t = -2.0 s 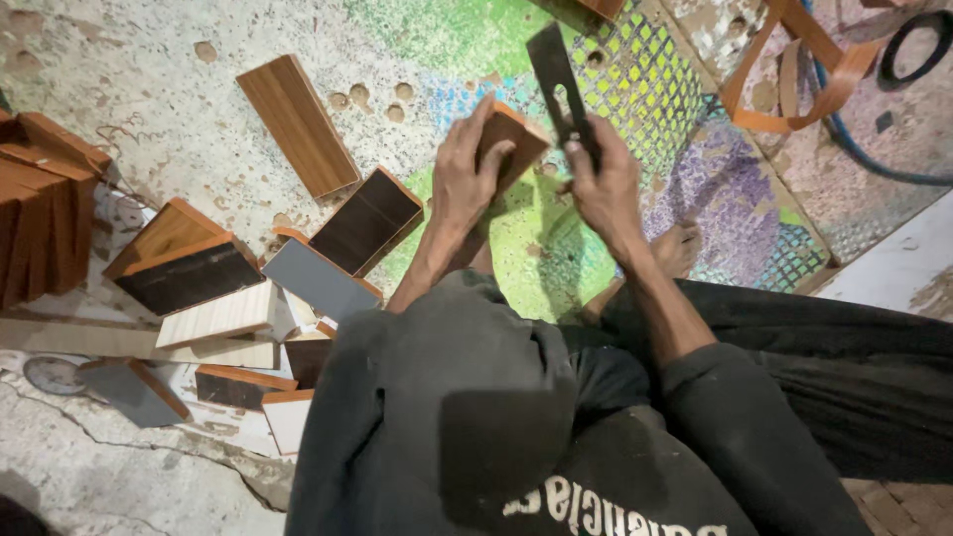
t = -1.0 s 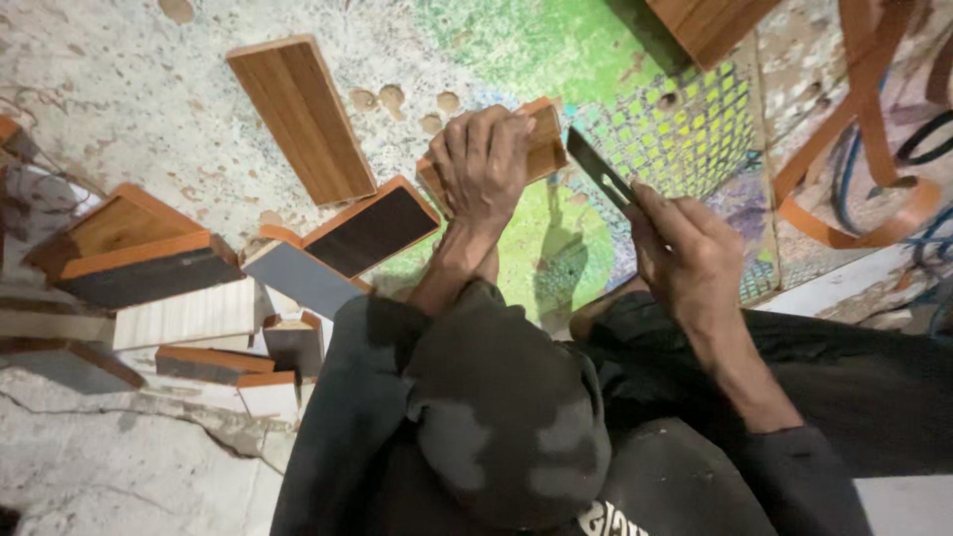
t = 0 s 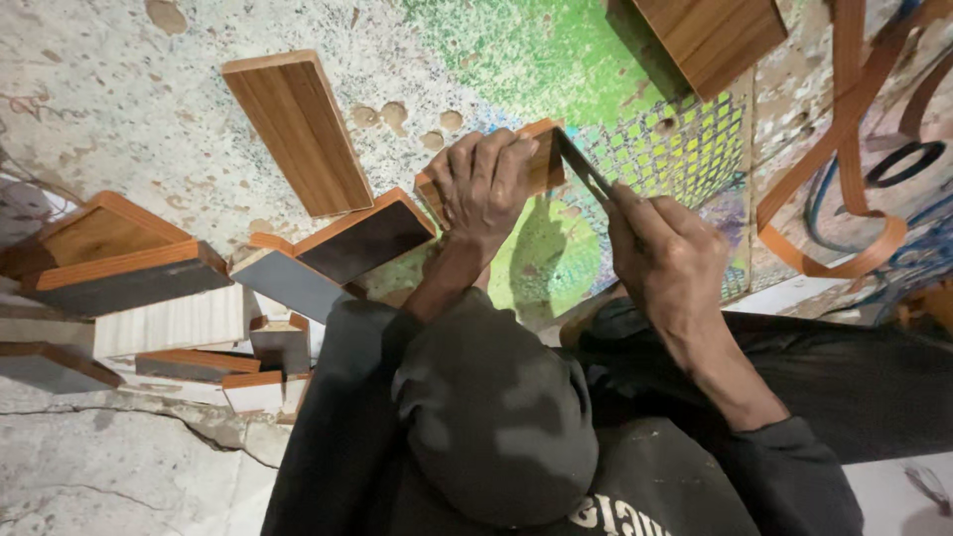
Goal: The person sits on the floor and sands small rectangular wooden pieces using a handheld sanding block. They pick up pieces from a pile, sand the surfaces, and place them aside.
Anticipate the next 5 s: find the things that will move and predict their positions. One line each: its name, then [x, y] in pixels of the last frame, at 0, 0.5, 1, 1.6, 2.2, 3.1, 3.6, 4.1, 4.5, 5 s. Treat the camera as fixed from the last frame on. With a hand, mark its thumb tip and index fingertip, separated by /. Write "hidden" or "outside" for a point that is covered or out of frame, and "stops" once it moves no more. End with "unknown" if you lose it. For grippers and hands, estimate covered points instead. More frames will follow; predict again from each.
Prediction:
flat black slotted metal blade: [590, 173] [687, 197] [627, 316] [697, 315] [612, 269] [595, 235] [632, 149] [656, 194] [630, 246] [619, 250]
wide brown woodgrain board: [491, 173] [477, 198] [479, 164] [484, 116] [483, 162] [482, 153] [497, 177] [503, 198] [498, 183] [502, 159]
left hand: [527, 147]/[529, 144] [542, 229]/[535, 163] [576, 225]/[520, 224] [477, 178]/[531, 140] [495, 90]/[477, 69] [480, 88]/[480, 62] [478, 103]/[459, 87] [553, 159]/[539, 136] [486, 141]/[462, 121] [486, 84]/[468, 57]
right hand: [614, 206]/[619, 189] [716, 212]/[728, 191] [658, 333]/[669, 314] [688, 332]/[664, 289] [545, 252]/[609, 199] [511, 195]/[549, 154] [512, 156]/[534, 86] [548, 196]/[567, 148] [547, 218]/[585, 173] [542, 213]/[583, 169]

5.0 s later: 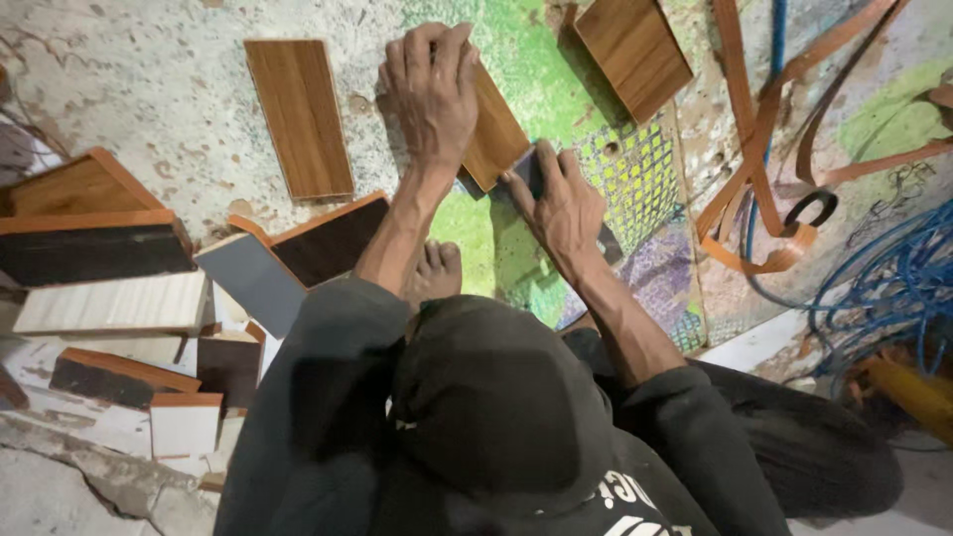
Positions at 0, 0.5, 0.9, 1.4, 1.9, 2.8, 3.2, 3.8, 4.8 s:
flat black slotted metal blade: [566, 204] [558, 168] [699, 60] [528, 10] [551, 120] [668, 204] [576, 213] [569, 228] [568, 116]
wide brown woodgrain board: [474, 119] [475, 110] [465, 81] [461, 95] [451, 124] [465, 121] [476, 111] [491, 125] [484, 120]
left hand: [468, 46]/[458, 22] [491, 111]/[437, 39] [491, 171]/[490, 136] [494, 179]/[468, 131] [487, 192]/[463, 142] [413, 78]/[391, 65] [526, 125]/[507, 57] [508, 92]/[497, 50] [488, 78]/[498, 47]
right hand: [504, 167]/[537, 130] [497, 139]/[527, 89] [702, 81]/[694, 82] [511, 31]/[534, 11] [500, 163]/[504, 150] [690, 162]/[696, 151] [550, 178]/[585, 133] [508, 194]/[572, 143] [499, 93]/[525, 44]

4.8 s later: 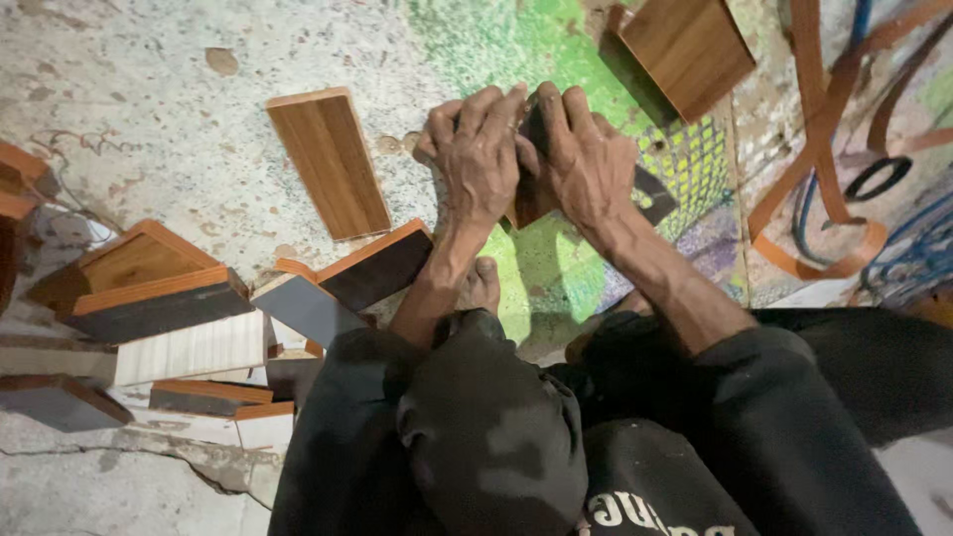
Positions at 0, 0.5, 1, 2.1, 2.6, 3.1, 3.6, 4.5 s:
flat black slotted metal blade: [599, 164] [621, 115] [621, 174] [579, 251] [577, 170] [640, 208] [562, 248] [557, 216]
wide brown woodgrain board: [506, 164] [517, 187] [469, 156] [478, 164] [487, 161] [482, 163] [480, 137] [514, 155]
left hand: [505, 121]/[514, 89] [498, 135]/[462, 116] [497, 118]/[505, 92] [497, 119]/[482, 92] [473, 115]/[488, 94] [444, 138]/[391, 104] [463, 79]/[447, 71] [455, 126]/[457, 102]
right hand: [519, 142]/[544, 90] [519, 151]/[524, 90] [527, 162]/[559, 119] [515, 237]/[542, 203] [496, 157]/[521, 116] [595, 181]/[637, 116] [516, 239]/[524, 195] [507, 220]/[561, 178]

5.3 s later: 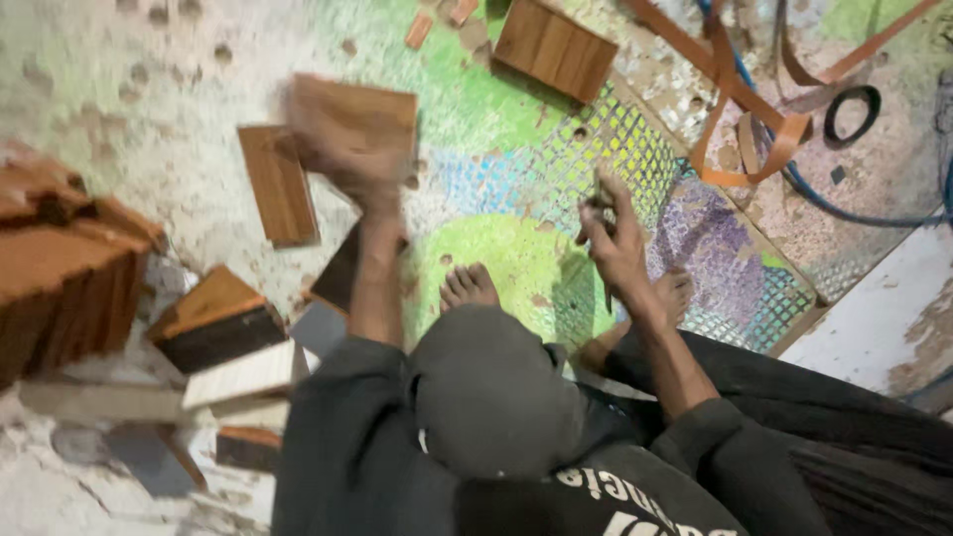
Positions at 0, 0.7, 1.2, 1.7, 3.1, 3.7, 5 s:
flat black slotted metal blade: [603, 238] [580, 320] [557, 183] [542, 166] [592, 213] [547, 175] [638, 180]
wide brown woodgrain board: [354, 127] [354, 100] stops
small brown woodgrain board: [555, 51] [514, 146] [490, 194] [481, 194] [474, 168] [486, 205] [510, 170]
left hand: [443, 97]/[366, 41] [520, 166]/[553, 97] [505, 169]/[496, 157] [497, 170]/[491, 163] [480, 138]/[468, 119] [499, 174]/[497, 153] [544, 196]/[522, 143]
right hand: [580, 206]/[597, 163] [581, 326]/[576, 296] [580, 216]/[573, 177] [563, 188]/[562, 172] [618, 221]/[624, 209] [568, 197]/[567, 184] [622, 168]/[637, 154]

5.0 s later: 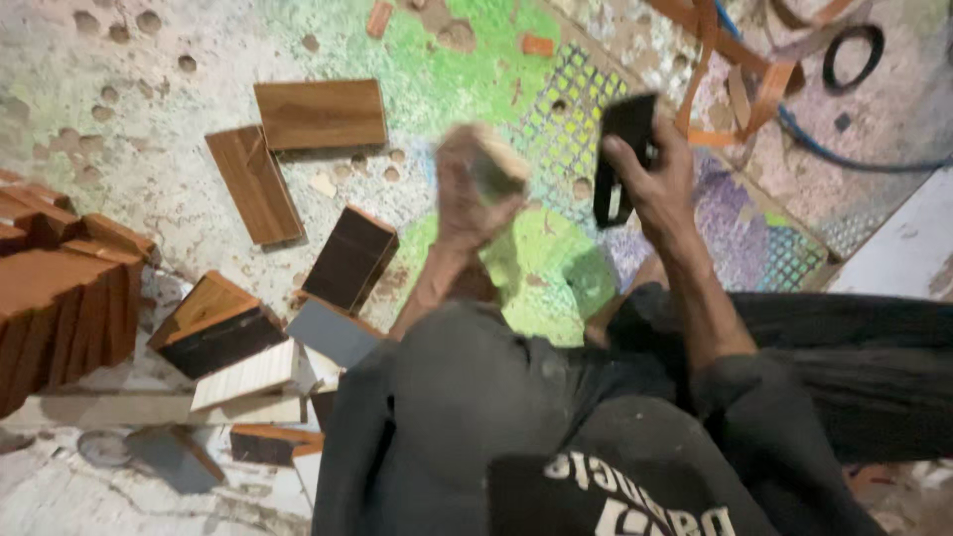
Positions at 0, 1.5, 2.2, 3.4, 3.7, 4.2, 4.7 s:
flat black slotted metal blade: [622, 158] [567, 84] [566, 214] [566, 114] [537, 24] [550, 149] [545, 163]
small brown woodgrain board: [488, 164] [465, 99] [479, 159] [491, 143] [496, 162] [490, 138] [446, 164]
left hand: [525, 188]/[492, 137] [441, 137]/[445, 136] [460, 112]/[463, 93] [465, 99]/[443, 66] [476, 103]/[443, 63] [419, 107]/[395, 88] [451, 129]/[442, 111]
right hand: [602, 148]/[618, 129] [574, 134]/[579, 123] [504, 196]/[533, 157] [491, 139]/[501, 87] [496, 115]/[460, 69] [497, 146]/[527, 102] [480, 165]/[498, 120]

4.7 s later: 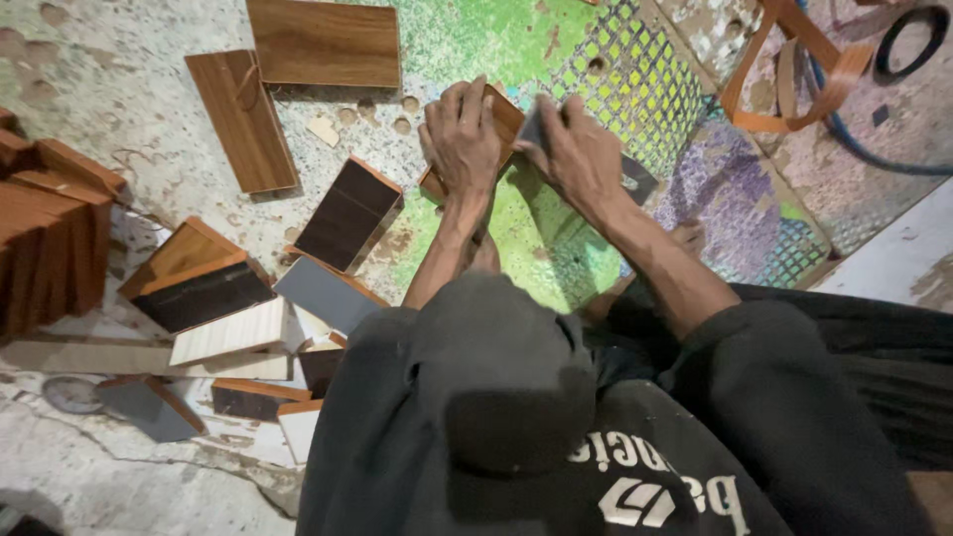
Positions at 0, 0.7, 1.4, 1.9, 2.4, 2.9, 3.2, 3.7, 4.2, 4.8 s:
flat black slotted metal blade: [587, 158] [586, 59] [594, 180] [594, 170] [567, 8] outside outside [590, 22] [594, 112] [661, 96]
small brown woodgrain board: [474, 143] [470, 149] [490, 108] [498, 127] [499, 122] [518, 91] [511, 90] [510, 108] [512, 106] [519, 100]
left hand: [484, 105]/[477, 83] [493, 120]/[490, 100] [506, 49]/[489, 23] [488, 75]/[492, 46] [470, 79]/[449, 34] [537, 161]/[532, 135] [541, 163]/[516, 112] [542, 160]/[514, 113] [535, 159]/[503, 96] [550, 137]/[518, 91]
right hand: [514, 151]/[541, 103] [516, 122]/[506, 71] [528, 171]/[554, 134] [520, 141]/[543, 105] [490, 28]/outside outside [573, 46]/[583, 37] [550, 77]/[562, 74] [544, 128]/[553, 117] [686, 72]/[690, 66]

